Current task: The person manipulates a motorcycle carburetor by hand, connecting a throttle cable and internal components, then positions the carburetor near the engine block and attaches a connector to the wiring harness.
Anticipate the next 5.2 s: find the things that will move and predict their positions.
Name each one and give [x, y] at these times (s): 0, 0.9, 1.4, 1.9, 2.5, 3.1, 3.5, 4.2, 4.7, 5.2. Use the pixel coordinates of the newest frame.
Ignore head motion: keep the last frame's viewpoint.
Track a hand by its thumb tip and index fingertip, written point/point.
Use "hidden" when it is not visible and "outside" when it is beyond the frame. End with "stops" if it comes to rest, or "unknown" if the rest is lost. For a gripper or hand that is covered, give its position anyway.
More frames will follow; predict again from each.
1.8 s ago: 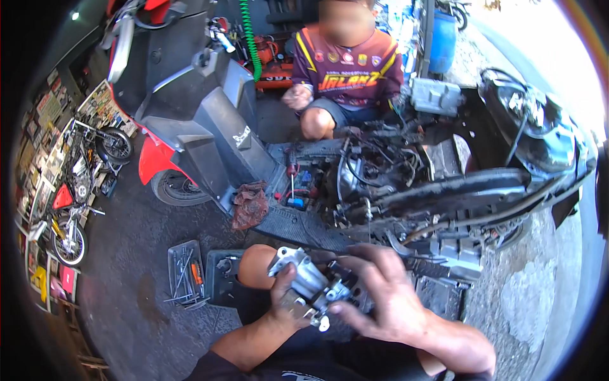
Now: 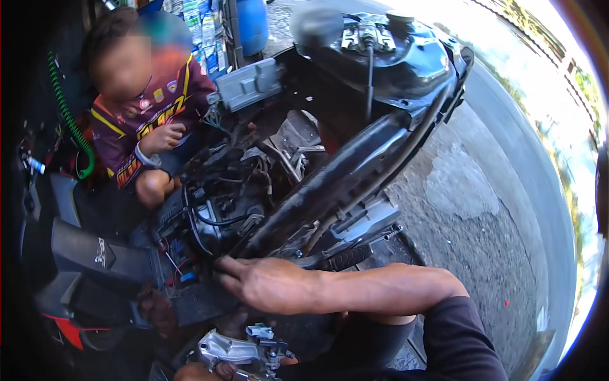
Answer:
silver carburetor with intake manifold: [243, 354] [241, 342] [239, 337] [241, 326] [236, 326] [234, 320] [222, 321] [264, 318] [251, 309] [236, 312]
black hose with bent metal end: [221, 223] [221, 223] [221, 223] [221, 223] [221, 223] [221, 223] [221, 223] [221, 223] [232, 225] [195, 223]
black wiring lead with connector: hidden hidden hidden hidden [280, 212] [274, 238] [228, 162] [244, 181] stops
left hand: [219, 338]/[245, 305] [226, 356]/[256, 306] [227, 343]/[240, 296] [225, 325]/[235, 295] [225, 327]/[233, 294] [221, 322]/[238, 283] [218, 328]/[231, 282] [235, 298]/[266, 286] [230, 294]/[259, 274] [217, 304]/[246, 281]
right hand: [249, 292]/[232, 276] [266, 274]/[228, 260] [249, 230]/[238, 211] [266, 226]/[259, 205] [279, 223]/[253, 209] [266, 248]/[245, 244] [232, 167]/[237, 163] [256, 183]/[260, 174] [279, 219]/[286, 211] [231, 214]/[238, 202]

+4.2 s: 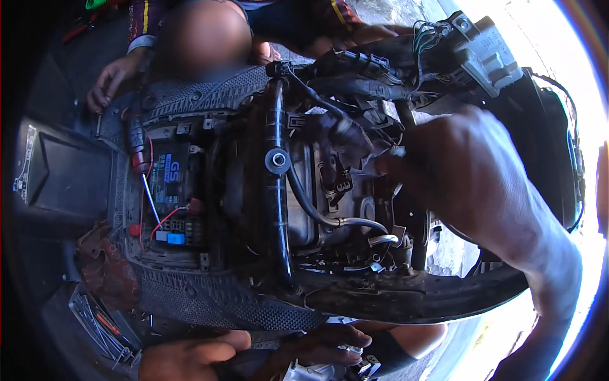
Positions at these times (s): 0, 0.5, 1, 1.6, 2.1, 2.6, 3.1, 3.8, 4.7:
silver carburetor with intake manifold: [328, 370] [324, 364] [313, 378] outside outside [306, 363] [289, 366] [203, 314] [188, 260]
throttle cable with metal adjuster: hidden hidden hidden hidden hidden hidden hidden [309, 292] [315, 303]
black hose with bent metal end: [333, 222] [337, 224] [316, 226] [337, 254] [349, 255] [353, 247] stops
left hand: [260, 310]/[336, 324] [259, 307]/[335, 308] [248, 335]/[328, 325] outside/[346, 379] outside/[329, 362] outside/[312, 275] outside/[317, 295] [141, 298]/[181, 266] [184, 271]/[157, 210]
right hand: [416, 184]/[425, 174] [407, 248]/[418, 242] [397, 242]/[430, 237] [376, 282]/[379, 261] [379, 321]/[363, 280] [409, 310]/[356, 269] [383, 270]/[348, 228] [334, 300]/[301, 271] [345, 320]/[318, 285]

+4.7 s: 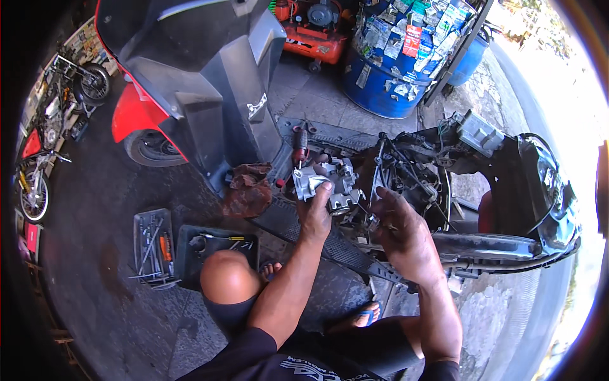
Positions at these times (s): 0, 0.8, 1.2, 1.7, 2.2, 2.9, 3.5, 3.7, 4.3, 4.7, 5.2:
silver carburetor with intake manifold: [325, 185] [327, 198] [333, 205] [340, 210] [334, 208] [327, 208] [316, 197] [335, 204] [344, 214] [345, 213] [340, 205]
throttle cable with metal adjuster: [373, 219] [373, 223] [372, 229] [367, 231] [370, 225] [371, 226] [359, 236] [362, 238] [366, 235] [361, 229] [360, 224]
left hand: [325, 184]/[322, 162] [329, 202]/[321, 183] [341, 212]/[322, 192] [358, 213]/[327, 185] [342, 213]/[320, 199] [324, 202]/[318, 186] [350, 176]/[324, 185] [372, 201]/[351, 189] [384, 207]/[365, 209] [378, 203]/[357, 205] [366, 198]/[352, 195]
right hand: [384, 231]/[379, 193] [382, 234]/[385, 206] [379, 238]/[386, 212] [371, 240]/[377, 222] [370, 232]/[377, 217] [378, 232]/[374, 218] [371, 240]/[360, 230] [373, 244]/[362, 227] [373, 240]/[367, 223] [370, 230]/[370, 221] [366, 226]/[368, 217]

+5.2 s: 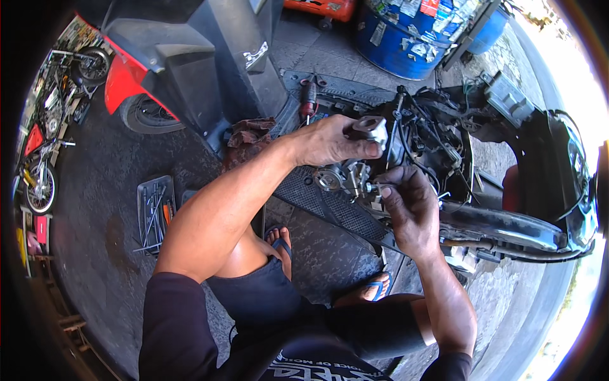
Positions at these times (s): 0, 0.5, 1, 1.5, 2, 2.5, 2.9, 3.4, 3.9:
silver carburetor with intake manifold: [352, 164] [351, 164] [347, 163] [348, 162] [345, 163] [350, 174] [356, 179] [348, 173] [345, 173]
left hand: [382, 155]/[366, 154] [382, 160]/[370, 152] [374, 161]/[360, 151] [359, 166]/[363, 146] [352, 170]/[352, 148] [373, 193]/[364, 160] [375, 196]/[363, 164] [372, 181]/[356, 163] [365, 174]/[358, 158]

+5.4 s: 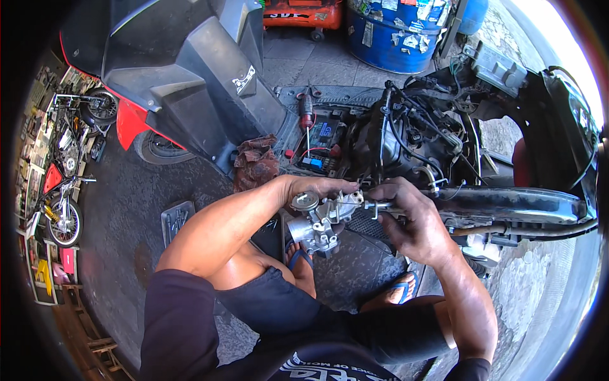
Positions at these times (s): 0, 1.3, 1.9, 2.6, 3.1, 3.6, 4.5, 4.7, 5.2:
silver carburetor with intake manifold: [322, 219] [324, 210] [318, 201] [318, 201] [324, 202] [315, 196] [323, 210] [323, 209] [335, 221]
throttle cable with metal adjuster: [375, 206] [372, 189] [364, 182] [361, 185] [359, 184] [356, 179] [365, 191] [364, 193] [375, 209]
left hand: [355, 181]/[354, 217] [307, 163]/[336, 187] [290, 148]/[320, 165] [285, 155]/[315, 163] [304, 171]/[320, 167] [292, 167]/[313, 158] [308, 186]/[325, 174] [312, 194]/[326, 174] [325, 239]/[337, 173]
right hand: [385, 218]/[377, 195] [360, 207]/[367, 171] [369, 195]/[367, 172] [366, 193]/[363, 175] [368, 203]/[359, 171] [368, 204]/[365, 199] [369, 199]/[367, 178] [371, 204]/[369, 183] [379, 215]/[364, 198]

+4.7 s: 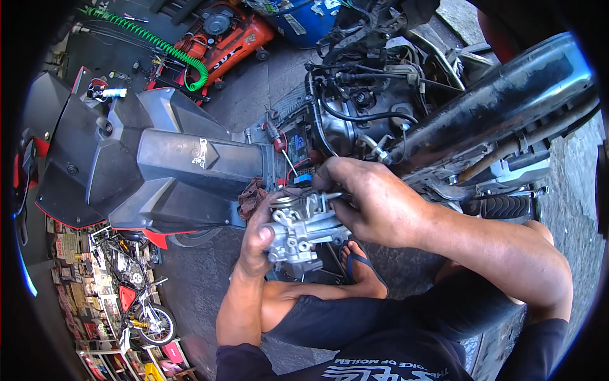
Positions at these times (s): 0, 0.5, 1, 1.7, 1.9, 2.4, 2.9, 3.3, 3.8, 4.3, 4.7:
silver carburetor with intake manifold: [301, 231] [314, 237] [315, 231] [309, 242] [310, 244] [308, 246] [300, 261] [285, 257] [283, 248] [275, 239] [275, 237]
throttle cable with metal adjuster: [327, 197] [345, 207] [336, 199] [343, 197] [341, 199] [342, 199] [345, 200] [336, 205] [330, 212] [325, 211] [326, 208]
left hand: [268, 231]/[298, 193] [312, 259]/[298, 191] [309, 250]/[294, 188] [297, 257]/[300, 193] [293, 262]/[303, 197] [287, 262]/[302, 204] [265, 242]/[323, 228] [239, 225]/[309, 230] [254, 205]/[308, 216] [262, 209]/[309, 203] [239, 202]/[297, 192]
right hand: [343, 202]/[326, 184] [351, 212]/[331, 201] [342, 203]/[334, 194] [350, 209]/[328, 192] [333, 210]/[332, 199] [340, 208]/[336, 202] [345, 210]/[336, 203] [340, 215]/[330, 202] [338, 218]/[324, 206] [338, 214]/[322, 205] [335, 213]/[323, 203]

